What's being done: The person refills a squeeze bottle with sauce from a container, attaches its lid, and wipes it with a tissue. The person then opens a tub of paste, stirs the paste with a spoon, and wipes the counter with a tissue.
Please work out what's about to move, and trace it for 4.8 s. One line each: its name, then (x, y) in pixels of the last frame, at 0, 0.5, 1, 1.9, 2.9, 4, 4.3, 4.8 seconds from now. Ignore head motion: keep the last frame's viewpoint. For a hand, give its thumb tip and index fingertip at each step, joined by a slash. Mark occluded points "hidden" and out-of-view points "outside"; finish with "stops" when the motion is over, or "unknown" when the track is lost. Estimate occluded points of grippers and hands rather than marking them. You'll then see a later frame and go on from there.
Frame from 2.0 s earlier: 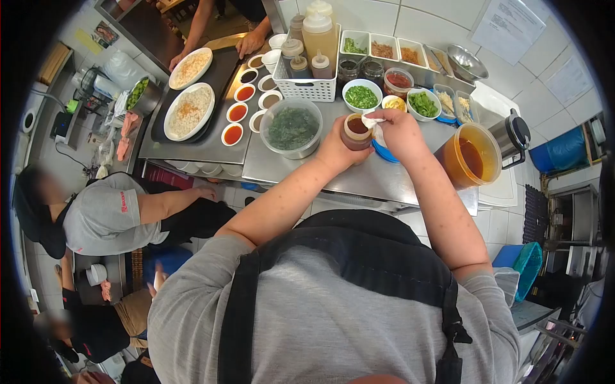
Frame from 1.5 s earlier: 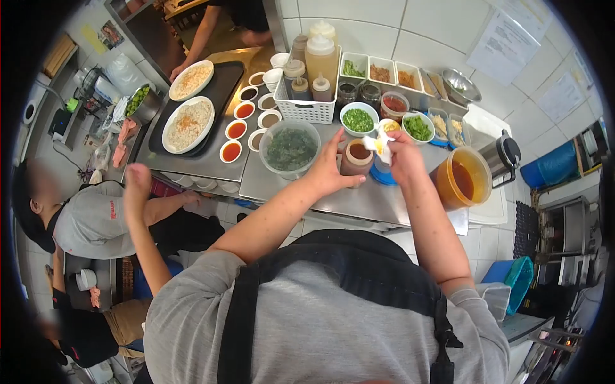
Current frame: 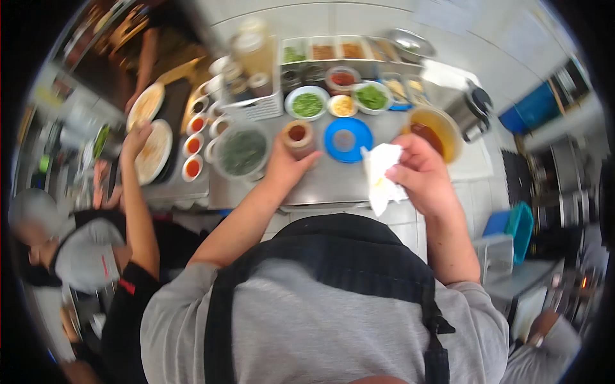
squeeze bottle of red sauce: (299, 140) (295, 149) (298, 147) (308, 175) (314, 167) (308, 166) (308, 163) (287, 148)
orange-stained nozzle cap: (343, 140) (343, 140) (343, 140) (303, 168) (310, 160) (309, 157) (310, 155) (295, 128)
white tissue: (383, 177) (539, 228) hidden hidden hidden hidden hidden hidden
left hand: (319, 155)/(294, 128) (307, 156)/(290, 134) (317, 159)/(297, 135) (318, 192)/(321, 160) (322, 188)/(322, 147) (321, 188)/(324, 144) (317, 185)/(305, 133) (306, 158)/(290, 116)
right hand: (386, 168)/(384, 148) (535, 243)/(538, 235) (419, 192)/(409, 182) (321, 170)/(300, 166) (302, 168)/(309, 144) (305, 168)/(310, 142) (301, 171)/(305, 143) (285, 147)/(294, 125)

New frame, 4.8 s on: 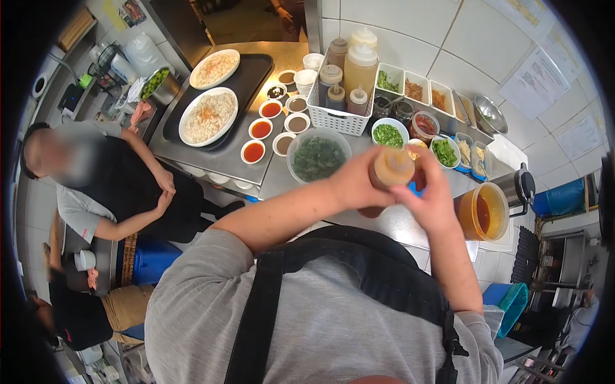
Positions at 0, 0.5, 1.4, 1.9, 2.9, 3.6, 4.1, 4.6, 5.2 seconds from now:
squeeze bottle of red sauce: (382, 182) (331, 30) hidden hidden hidden hidden hidden hidden hidden
orange-stained nozzle cap: (394, 166) (325, 5) hidden hidden hidden hidden hidden hidden hidden
round blue lid: (414, 187) (414, 187) (495, 232) (488, 209) (489, 211) (392, 201) (244, 266) (232, 238) (241, 200)
plastic container of red sauce: (480, 213) (480, 213) (480, 213) (471, 219) (474, 221) (372, 234) (242, 269) (232, 239) (246, 209)
left hand: (399, 200)/(393, 152) (343, 22)/(325, 11) (418, 89)/(420, 59) (460, 238)/(480, 186) (463, 241)/(471, 187) (356, 233)/(372, 235) (232, 249)/(253, 243) (229, 232)/(237, 226) (236, 201)/(243, 197)
right hand: (393, 186)/(402, 166) (399, 233)/(410, 210) (518, 242)/(521, 234) (478, 206)/(487, 185) (485, 220)/(501, 190) (417, 177)/(404, 171) (253, 266)/(260, 258) (234, 234)/(239, 231) (247, 226)/(243, 222)

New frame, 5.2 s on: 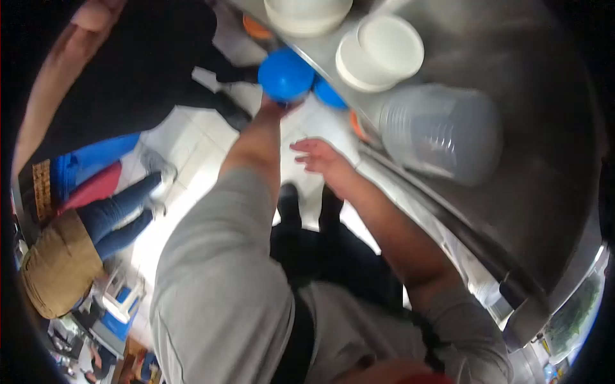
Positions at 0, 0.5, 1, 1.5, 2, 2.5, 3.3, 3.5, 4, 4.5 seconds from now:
round blue lid: (285, 75) (290, 55) hidden hidden hidden hidden hidden hidden hidden hidden
clear lidded tub of greens: (574, 312) (574, 312) (574, 312) (574, 312) (515, 361) (294, 162) hidden hidden hidden hidden
left hand: (274, 72)/(289, 72) (279, 54)/(290, 55) (323, 69)/(336, 73) (344, 226)/(342, 215) outside/(514, 357) (279, 166)/(264, 146) (304, 130)/(307, 130) (356, 247)/(362, 229) unknown
right hand: (300, 166)/(291, 147) (355, 194)/(346, 173) (340, 253)/(328, 229) unknown

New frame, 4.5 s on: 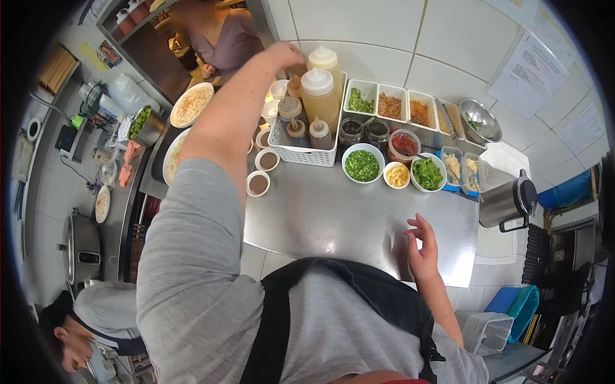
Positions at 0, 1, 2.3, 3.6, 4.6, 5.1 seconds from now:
squeeze bottle of brown paste: (297, 67) (284, 223) (302, 190) (306, 197) stops
brown-stained nozzle cap: hidden (305, 203) (312, 179) hidden hidden hidden
left hand: (303, 64)/(298, 53) (293, 246)/(276, 196) (311, 211)/(311, 177) (270, 230)/(268, 230) (218, 216)/(218, 217) (273, 228)/(271, 227)
right hand: (409, 238)/(416, 216) (269, 229)/(284, 201) (295, 195)/(277, 188) (368, 205)/(374, 193) (375, 208)/(388, 196) (395, 207)/(402, 199)

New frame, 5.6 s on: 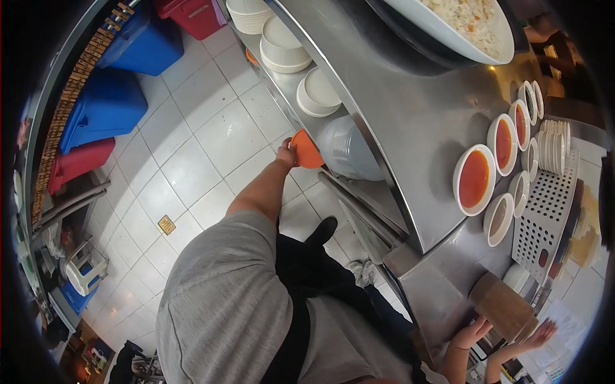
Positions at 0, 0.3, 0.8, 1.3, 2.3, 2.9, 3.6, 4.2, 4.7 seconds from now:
squeeze bottle of brown paste: (503, 306) (503, 306) (503, 306) (503, 306) (508, 336) (507, 359) stops
round orange lid: (307, 150) (285, 167) outside hidden hidden hidden hidden hidden hidden
tub of brown paste: (307, 156) (284, 169) (210, 281) (447, 346) (476, 343) (476, 341) (489, 330) stops
metal spoon: hidden hidden hidden hidden hidden hidden (489, 373) (500, 358) (500, 358)
left hand: (295, 143)/(291, 138) (266, 158)/(265, 150) (131, 309)/(148, 244) outside/(517, 353) outside/(514, 368) outside/(522, 365) unknown
right hand: (486, 316)/(486, 308) (481, 315)/(482, 306) (489, 326)/(502, 321) outside/(501, 379) (510, 339)/(528, 338) (449, 375)/(504, 346) (487, 381)/(491, 376) (504, 372)/(506, 367) (519, 366)/(521, 361)

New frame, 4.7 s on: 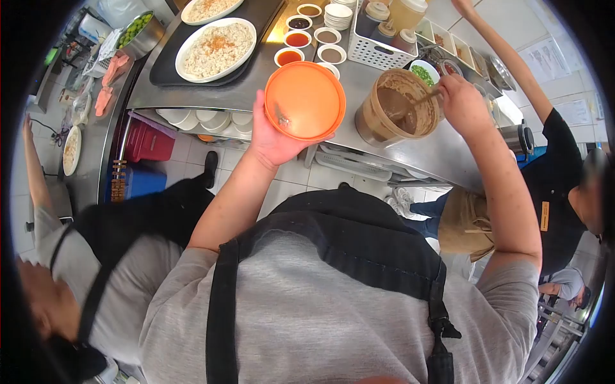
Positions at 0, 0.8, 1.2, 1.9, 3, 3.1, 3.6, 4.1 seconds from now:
round orange lid: (305, 101) (291, 129) (284, 145) (305, 138) (344, 127) (343, 128) (336, 130) (330, 132)
metal spoon: (415, 104) (425, 115) (424, 121) (422, 104) (412, 93) (411, 97) (416, 100) (414, 101)
right hand: (442, 90)/(443, 88) (445, 101)/(447, 98) (435, 115)/(435, 111) (444, 91)/(441, 89) (426, 85)/(424, 83) (425, 97)/(423, 94) (431, 102)/(427, 100) (431, 107)/(426, 104)

